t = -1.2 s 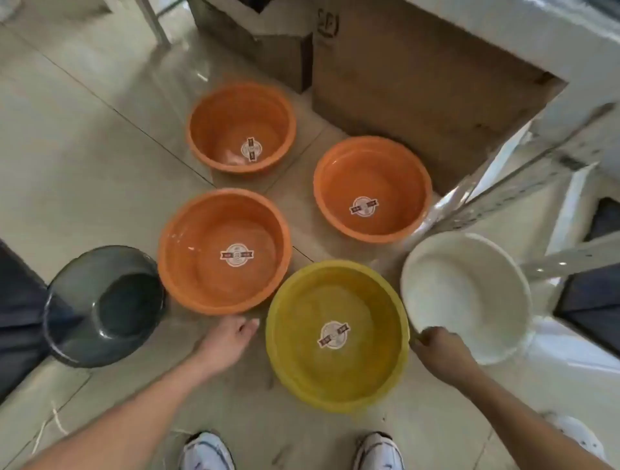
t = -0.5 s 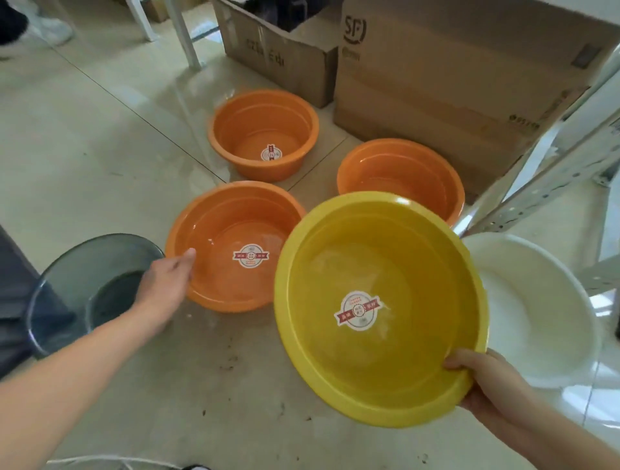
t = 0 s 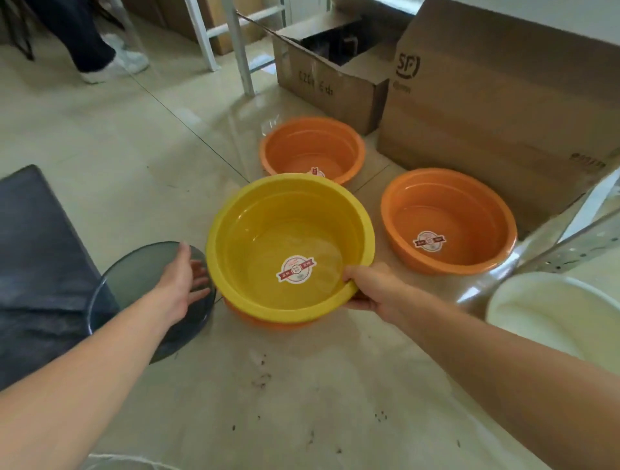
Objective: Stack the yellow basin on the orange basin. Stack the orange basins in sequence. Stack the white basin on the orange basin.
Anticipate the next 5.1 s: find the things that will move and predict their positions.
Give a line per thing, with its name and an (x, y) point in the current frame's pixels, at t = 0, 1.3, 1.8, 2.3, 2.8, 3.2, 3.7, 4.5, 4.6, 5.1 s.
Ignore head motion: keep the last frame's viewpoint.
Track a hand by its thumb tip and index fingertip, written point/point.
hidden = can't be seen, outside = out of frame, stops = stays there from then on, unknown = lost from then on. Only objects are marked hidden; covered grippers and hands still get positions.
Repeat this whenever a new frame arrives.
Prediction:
yellow plastic basin: (291, 248) (325, 296) hidden hidden hidden hidden hidden hidden hidden hidden
orange plastic basin: (448, 222) (432, 153) (330, 287) (333, 301) (333, 301) (333, 301) hidden hidden hidden hidden
orange plastic basin: (312, 151) (312, 151) (312, 151) (312, 151) (319, 167) (351, 227) (332, 301) (343, 311) stops
white plastic basin: (560, 325) (560, 325) (560, 325) (560, 325) (560, 325) (560, 325) (560, 325) (591, 361) (608, 348) (398, 296)
left hand: (184, 243)/(205, 263) (260, 277)/(268, 282) (235, 247)/(266, 270) (268, 283)/(268, 263) (273, 280)/(273, 260) (246, 257)/(267, 272) (267, 272)/(276, 276) (279, 300)/(277, 285) (290, 304)/(289, 289) (296, 298)/(309, 303)
right hand: (342, 279)/(340, 273) (468, 222)/(462, 214) (404, 286)/(394, 291) (361, 205)/(361, 213) (339, 162)/(341, 161) (426, 237)/(402, 229) (397, 301)/(420, 296) (557, 415)/(560, 411) (566, 407)/(564, 397) (484, 331)/(471, 329)

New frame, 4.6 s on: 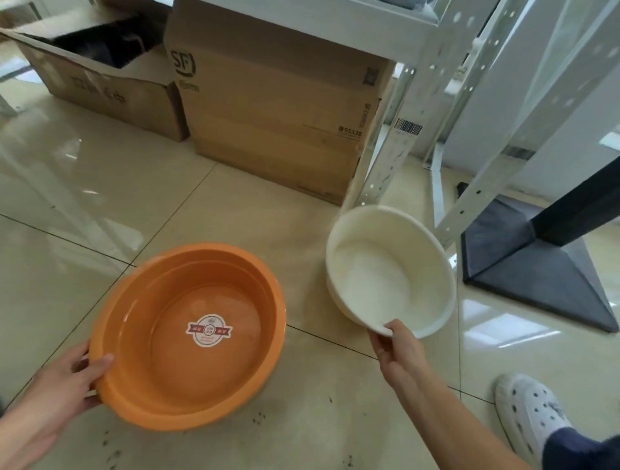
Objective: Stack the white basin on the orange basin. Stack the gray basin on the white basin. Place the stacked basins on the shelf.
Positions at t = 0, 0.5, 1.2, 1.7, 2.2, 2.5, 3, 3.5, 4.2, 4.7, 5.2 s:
orange plastic basin: (188, 336) (188, 336) hidden hidden hidden hidden hidden hidden hidden outside outside
white plastic basin: (390, 271) (210, 302) (205, 330) (206, 334) (206, 334) (206, 334) (206, 334) (206, 333) (164, 239) outside outside
translucent gray basin: outside outside outside outside (45, 234) (214, 304) (218, 325) (212, 327) (175, 240) outside outside
left hand: (109, 359)/(109, 341) (106, 350)/(130, 348) (32, 405)/(67, 416) outside outside (126, 335)/(139, 317) (146, 336)/(131, 331) (116, 352)/(111, 352) (33, 264)/(77, 264) outside outside
right hand: (381, 328)/(383, 320) (298, 300)/(289, 303) (286, 291)/(306, 325) (298, 291)/(315, 306) (281, 248)/(285, 247) (287, 263)/(278, 277) (281, 293)/(277, 294) (281, 307)/(279, 312) (271, 245)/(276, 246) outside outside

